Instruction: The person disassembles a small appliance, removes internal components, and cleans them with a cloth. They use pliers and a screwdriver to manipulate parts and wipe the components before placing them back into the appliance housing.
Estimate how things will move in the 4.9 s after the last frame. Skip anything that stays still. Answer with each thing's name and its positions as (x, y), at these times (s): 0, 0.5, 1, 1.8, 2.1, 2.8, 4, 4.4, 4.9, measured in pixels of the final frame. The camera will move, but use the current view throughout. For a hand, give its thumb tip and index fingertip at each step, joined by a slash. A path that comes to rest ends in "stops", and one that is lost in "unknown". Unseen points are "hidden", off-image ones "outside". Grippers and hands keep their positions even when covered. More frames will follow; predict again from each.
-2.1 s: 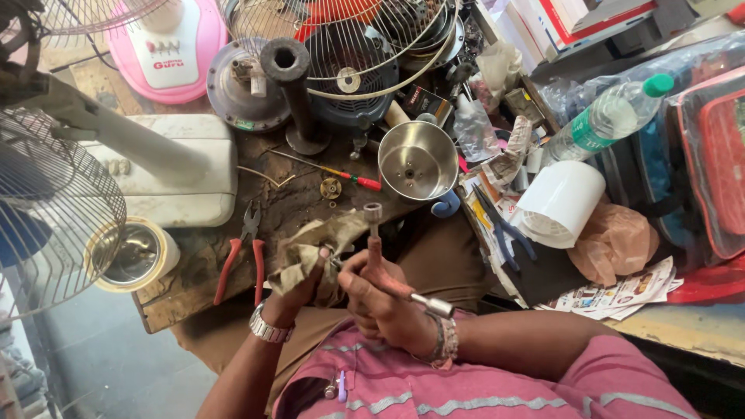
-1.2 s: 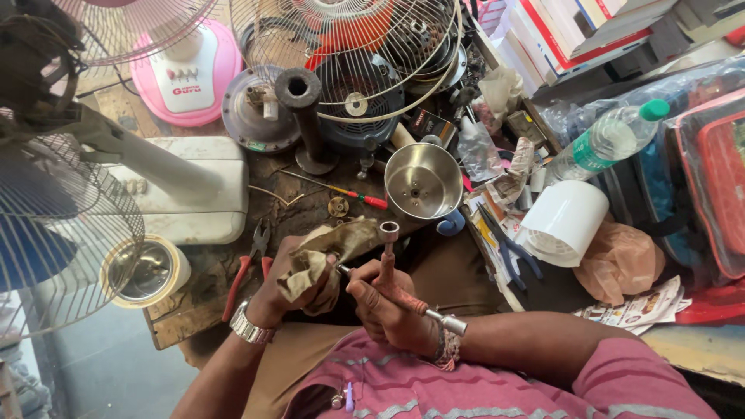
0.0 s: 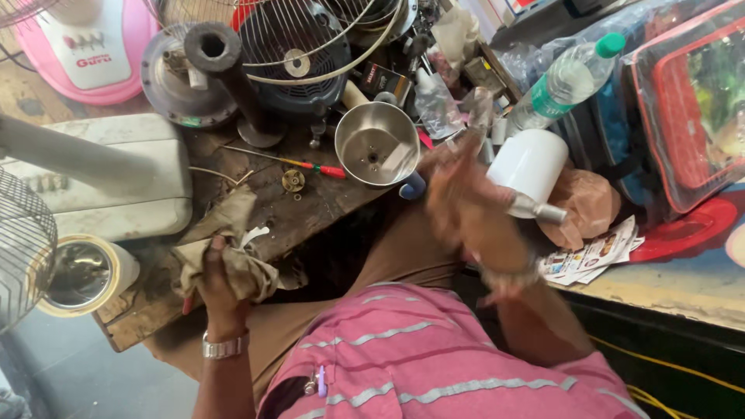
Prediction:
olive-brown cleaning cloth: (227, 254) (254, 244) (300, 275) (138, 191) (142, 172) stops
reddish multi-arm socket wrench: (489, 192) (425, 101) (401, 120) stops
steel mixer blade with shaft: (253, 236) (289, 225) (306, 216) (338, 198) (362, 150) (367, 152) (356, 147) (351, 146) hidden
left hand: (218, 245)/(229, 247) (214, 233)/(251, 220) (293, 257)/(319, 252) (158, 210)/(134, 193) (200, 219)/(144, 212) (255, 253)/(243, 240) (279, 255)/(275, 246) (283, 254)/(279, 246) (274, 262)/(272, 254)
right hand: (457, 157)/(429, 161) (427, 104)/(432, 82) (323, 269)/(312, 255) (355, 201)/(344, 194) (373, 148)/(373, 142) (371, 149)/(374, 144) (371, 151)/(369, 150) (371, 160)/(366, 157) (366, 162)/(362, 140)

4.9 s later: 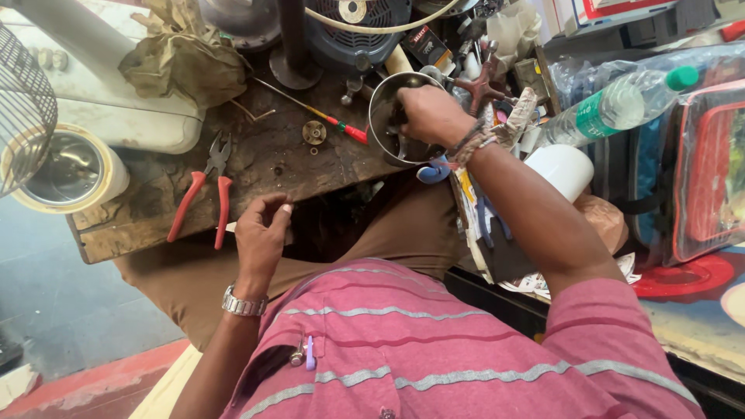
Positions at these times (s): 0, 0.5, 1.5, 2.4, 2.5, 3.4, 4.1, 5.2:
steel mixer blade with shaft: hidden hidden (306, 167) (319, 175) (315, 174) (245, 144) hidden (235, 145)
steel mixer jar with blue base: (407, 118) (407, 118) (407, 118) (407, 118) (407, 118) (405, 128) (410, 139) (280, 35)
dark flanged metal pipe stand: (293, 41) (293, 41) (293, 41) (293, 41) (293, 41) (293, 41) (274, 25) hidden
left hand: (287, 206)/(286, 197) (308, 159)/(322, 136) (290, 163)/(308, 138) (308, 162)/(322, 134) (312, 167)/(315, 134) (249, 143)/(243, 128) (311, 35)/(282, 10) (285, 66)/(299, 56)
right hand: (404, 131)/(407, 106) (325, 170)/(311, 139) (378, 128)/(381, 117) (332, 182)/(324, 161) (332, 178)/(327, 158) (419, 164)/(435, 128) (420, 175)/(436, 162) (351, 82)/(297, 80)

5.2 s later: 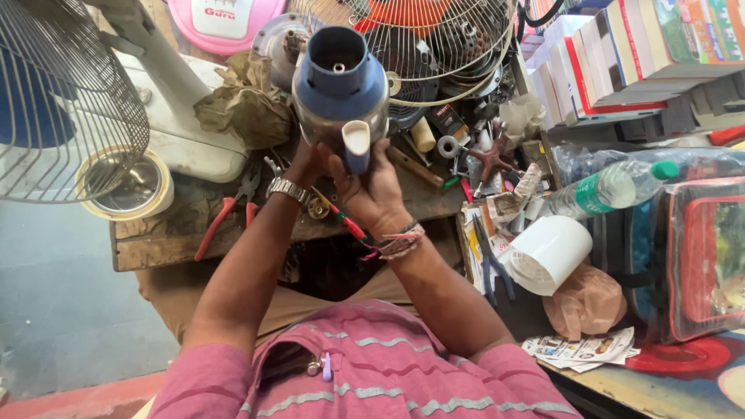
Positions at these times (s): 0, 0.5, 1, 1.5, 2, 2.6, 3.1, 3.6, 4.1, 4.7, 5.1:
steel mixer jar with blue base: (340, 95) (342, 112) stops
ball-peen hammer with wooden handle: (416, 168) (416, 168) (416, 168) (397, 159) (408, 175) (492, 201) (522, 157) (489, 25) outside outside outside
steel punch rod: (416, 149) (416, 149) (416, 149) (416, 149) (416, 149) (415, 180) (306, 66) (346, 5) (366, 19) (363, 12) (366, 18)
left hand: (328, 118)/(339, 112) (279, 196)/(275, 183) (325, 233)/(327, 220) (335, 241)/(339, 226) (380, 214)/(391, 192) (409, 209)/(418, 197) (327, 101)/(324, 78) (351, 36)/outside (357, 58)/(361, 16) (355, 56)/(354, 29) (359, 62)/(361, 38)
right hand: (385, 136)/(342, 130) (341, 224)/(346, 206) (378, 194)/(387, 179) (398, 179)/(407, 164) (411, 199)/(421, 187) (473, 231)/(479, 218) (514, 191)/(529, 171) (476, 82)/(505, 19) (496, 34)/outside (501, 36)/outside (481, 40)/outside

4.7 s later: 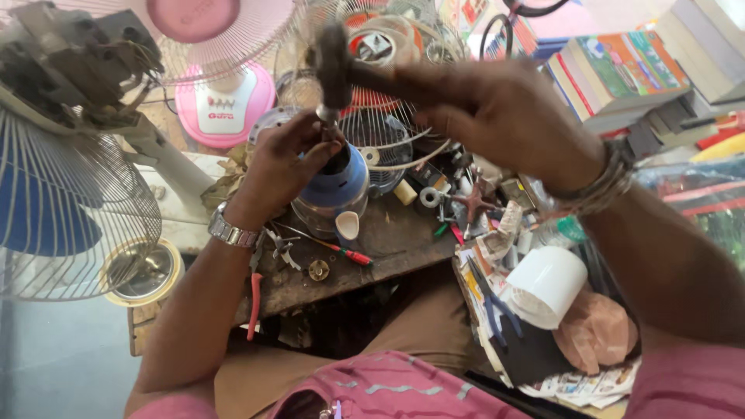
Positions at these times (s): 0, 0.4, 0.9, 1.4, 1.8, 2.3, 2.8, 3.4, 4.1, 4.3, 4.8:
steel mixer jar with blue base: (332, 192) (332, 192) (332, 192) (332, 192) (332, 192) (332, 192) (332, 192) (332, 192) (329, 176) (315, 161) (253, 265)
ball-peen hammer with wooden handle: (384, 79) (382, 81) (365, 83) (408, 37) (366, 88) (390, 17) (470, 6) (439, 72) (403, 243) (401, 244) (416, 249)
steel punch rod: (328, 126) (330, 130) (313, 131) (310, 139) (314, 134) (311, 130) (314, 133) (295, 123) (318, 183) (311, 211) (227, 323)
left hand: (336, 146)/(333, 127) (340, 150)/(339, 133) (334, 152)/(331, 127) (333, 154)/(332, 128) (335, 151)/(330, 139) (324, 151)/(327, 128) (327, 155)/(330, 130) (305, 126)/(303, 114) (345, 203)/(316, 135) (329, 205)/(312, 158) (262, 296)/(184, 266)
right hand: (438, 121)/(425, 74) (428, 124)/(425, 74) (426, 128)/(410, 76) (456, 76)/(444, 38) (414, 130)/(395, 61) (435, 87)/(432, 13) (462, 48)/outside (457, 128)/(472, 69) (414, 265)/(408, 239) (406, 265)/(408, 235) (307, 218)/(310, 200)

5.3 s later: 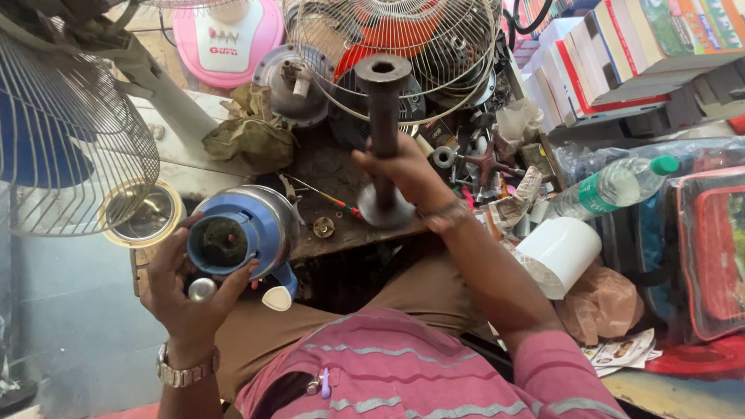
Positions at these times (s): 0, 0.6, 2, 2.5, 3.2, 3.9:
steel mixer jar with blue base: (242, 236) (244, 232) (357, 133) stops
dark flanged metal pipe stand: (384, 140) (388, 238) hidden hidden hidden hidden
steel punch rod: (201, 291) (190, 291) (322, 174) (339, 136) (399, 248) (432, 183)
left hand: (253, 262)/(182, 226) (251, 257)/(171, 223) (378, 170)/(300, 74) (375, 159)/(326, 57) (401, 268)/(408, 210) (378, 282)/(384, 253)
right hand: (360, 161)/(371, 156) (379, 214)/(370, 220) (356, 205)/(368, 182) (389, 261)/(398, 230) (425, 261)/(425, 247) (522, 212)/(529, 200)

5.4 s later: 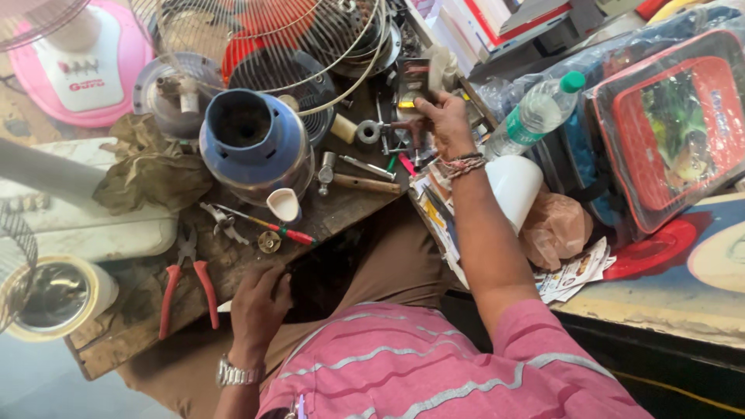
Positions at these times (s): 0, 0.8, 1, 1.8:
small black printed box: (411, 84) (377, 99) stops
left hand: (285, 280)/(280, 267) (292, 259)/(244, 229) (289, 262)/(244, 230) (282, 267)/(256, 220)
right hand: (418, 98)/(419, 91) (313, 219)/(304, 205) (314, 217)/(302, 205) (309, 207)/(302, 192)

